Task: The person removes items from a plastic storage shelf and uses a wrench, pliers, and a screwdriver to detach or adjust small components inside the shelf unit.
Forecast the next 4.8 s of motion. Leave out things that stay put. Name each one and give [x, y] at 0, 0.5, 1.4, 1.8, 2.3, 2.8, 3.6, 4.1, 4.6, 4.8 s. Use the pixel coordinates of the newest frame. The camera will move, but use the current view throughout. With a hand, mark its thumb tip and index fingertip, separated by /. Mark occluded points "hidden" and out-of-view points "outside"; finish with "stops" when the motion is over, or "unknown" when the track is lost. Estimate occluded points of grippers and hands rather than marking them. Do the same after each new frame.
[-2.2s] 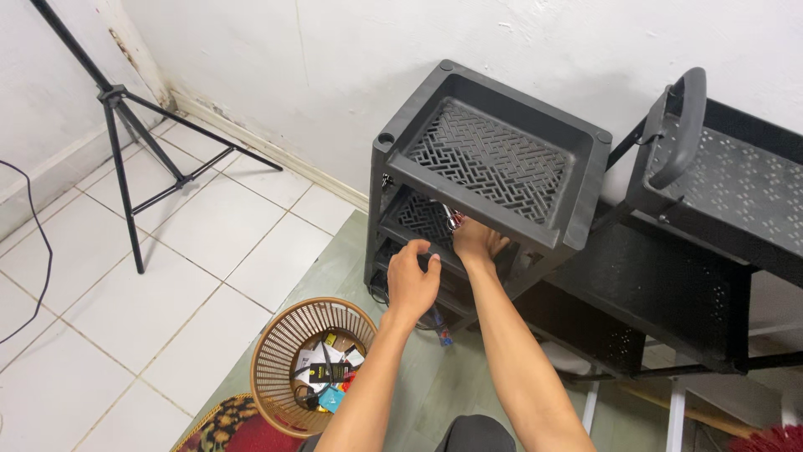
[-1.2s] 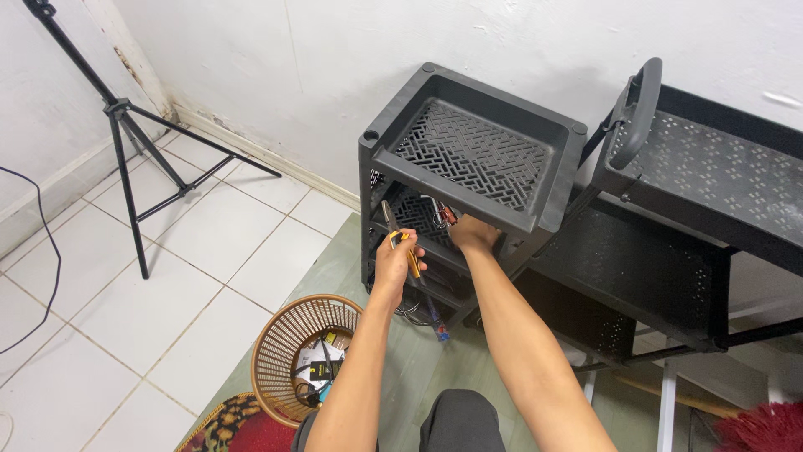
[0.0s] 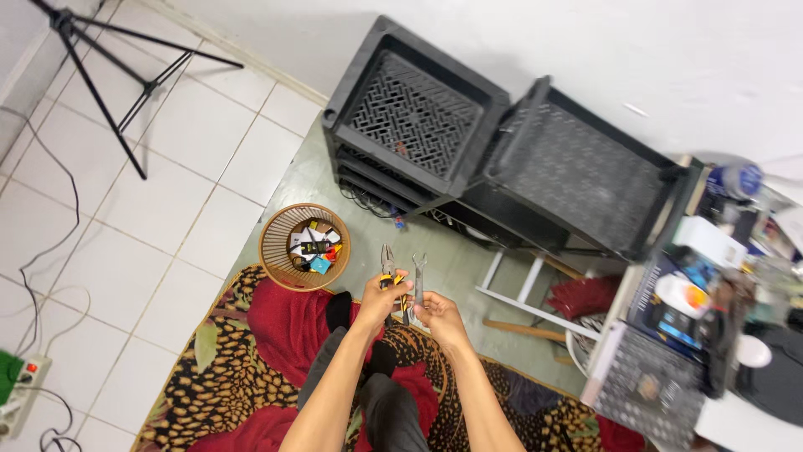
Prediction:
yellow and black pliers: [390, 274] [492, 389] [659, 384] [686, 380] [719, 376] [763, 394] [766, 382] stops
steel open-end wrench: [418, 280] [492, 403] [684, 371] [707, 365] hidden hidden hidden hidden hidden hidden
left hand: [409, 284]/[406, 275] [506, 402]/[495, 382] [643, 382]/[639, 376] [668, 373]/[661, 367] [700, 357]/[686, 361] [715, 371]/[693, 367] [671, 362]/[657, 351] [532, 321]/[522, 309] [365, 283]/[357, 268] [361, 270]/[354, 256]
right hand: [412, 308]/[411, 303] [500, 428]/[502, 406] [677, 393]/[676, 387] [700, 390]/[708, 381] [744, 429]/[734, 401] [722, 420]/[728, 412] [712, 393]/[731, 366] [555, 358]/[585, 315] [393, 309]/[416, 268] [379, 278]/[395, 250]

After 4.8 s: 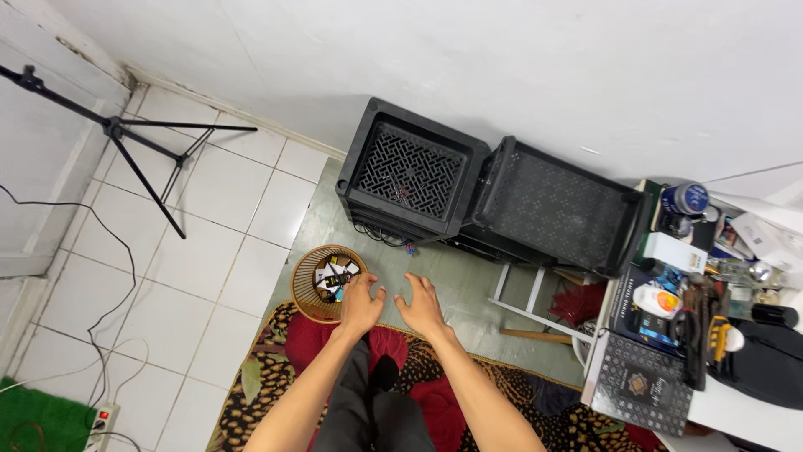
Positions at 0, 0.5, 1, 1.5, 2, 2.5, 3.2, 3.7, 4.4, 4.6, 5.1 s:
thin red screwdriver with clear handle: hidden hidden [417, 216] [394, 219] [400, 230] [393, 247] [461, 356] [528, 401] [608, 371] [612, 364] [669, 344]
orange and black screwdriver: hidden hidden [418, 210] [418, 210] [422, 204] [409, 233] [475, 372] [565, 422] [711, 352] [718, 356] [755, 348]
left hand: [381, 293]/[375, 282] [397, 249]/[397, 241] [409, 234]/[408, 231] [399, 227]/[402, 227] [404, 237]/[404, 233] [401, 249]/[395, 244] [467, 366]/[464, 360] [535, 413]/[533, 404] [619, 371]/[611, 361] [623, 368]/[616, 357] [674, 339]/[663, 336]
right hand: [397, 298]/[407, 273] [412, 216]/[423, 215] [418, 220]/[423, 225] [419, 221]/[420, 218] [422, 213]/[433, 201] [417, 246]/[416, 248] [464, 392]/[467, 392] [538, 437]/[543, 435] [685, 364]/[687, 362] [685, 369]/[691, 369] [681, 371]/[673, 366]

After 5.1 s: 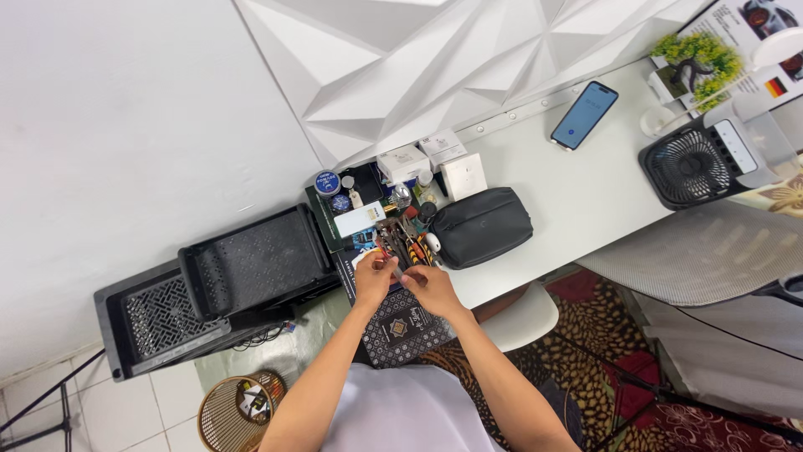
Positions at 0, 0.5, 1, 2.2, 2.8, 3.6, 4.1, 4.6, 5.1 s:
thin red screwdriver with clear handle: [393, 266] [422, 248] [431, 252] hidden hidden hidden hidden hidden hidden
silver hex keys on a ring: hidden hidden hidden hidden hidden hidden hidden [247, 276] [232, 314]
left hand: [396, 259]/[393, 261] [414, 255]/[414, 255] [405, 262]/[405, 262] [206, 408]/[207, 405] [227, 367]/[225, 364] [243, 317]/[244, 315] [236, 313]/[239, 309] [239, 315]/[242, 312] [232, 310]/[239, 305]
right hand: [404, 280]/[407, 277] [431, 257]/[436, 250] [429, 264]/[439, 249] [213, 411]/[212, 385] [243, 335]/[241, 321] [251, 282]/[251, 278] [245, 269]/[245, 267] [248, 262]/[247, 261] [243, 298]/[238, 300]

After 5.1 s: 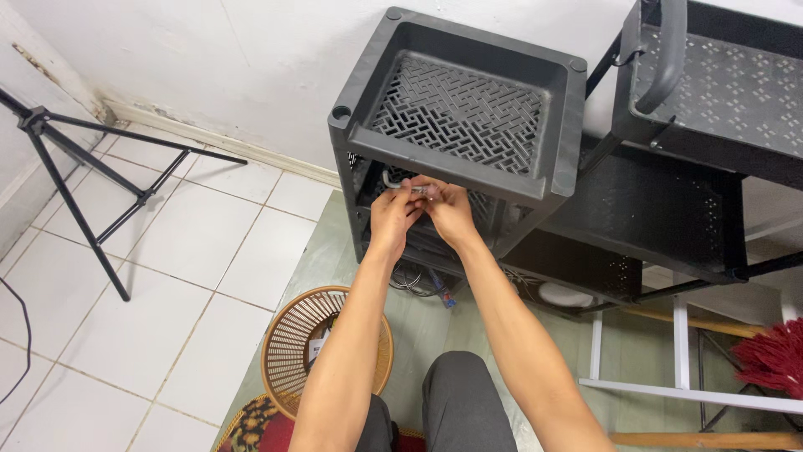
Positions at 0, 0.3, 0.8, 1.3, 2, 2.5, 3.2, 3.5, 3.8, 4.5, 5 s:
silver hex keys on a ring: [404, 187] [399, 191] [401, 200] [411, 207] [403, 191] [383, 212] outside outside outside outside outside
small thin metal tool: hidden hidden hidden hidden hidden [424, 205] outside hidden hidden outside outside
left hand: [406, 183]/[414, 187] [395, 185]/[401, 190] [393, 188]/[402, 193] [405, 194]/[413, 199] [404, 187]/[411, 191] [389, 215]/[394, 224] outside outside outside outside outside
right hand: [428, 182]/[421, 179] [447, 208]/[449, 180] [463, 179]/[468, 167] [466, 160]/[471, 153] [440, 172]/[443, 159] [427, 225]/[435, 224] outside unknown

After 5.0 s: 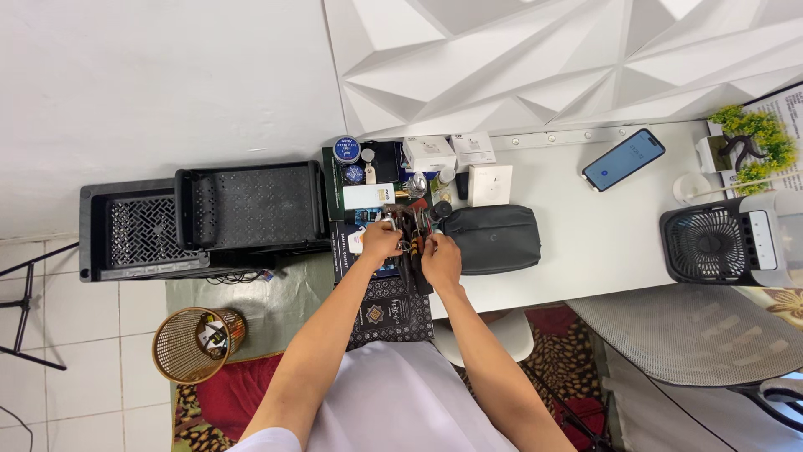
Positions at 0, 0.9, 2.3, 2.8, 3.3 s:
left hand: [400, 231]/[401, 231] [403, 245]/[402, 237] [182, 346]/[179, 340] [191, 331]/[188, 324] [259, 280]/[251, 273]
right hand: [430, 241]/[431, 240] [416, 263]/[422, 250] [212, 333]/[212, 313] [210, 320]/[214, 303] [267, 266]/[266, 253]

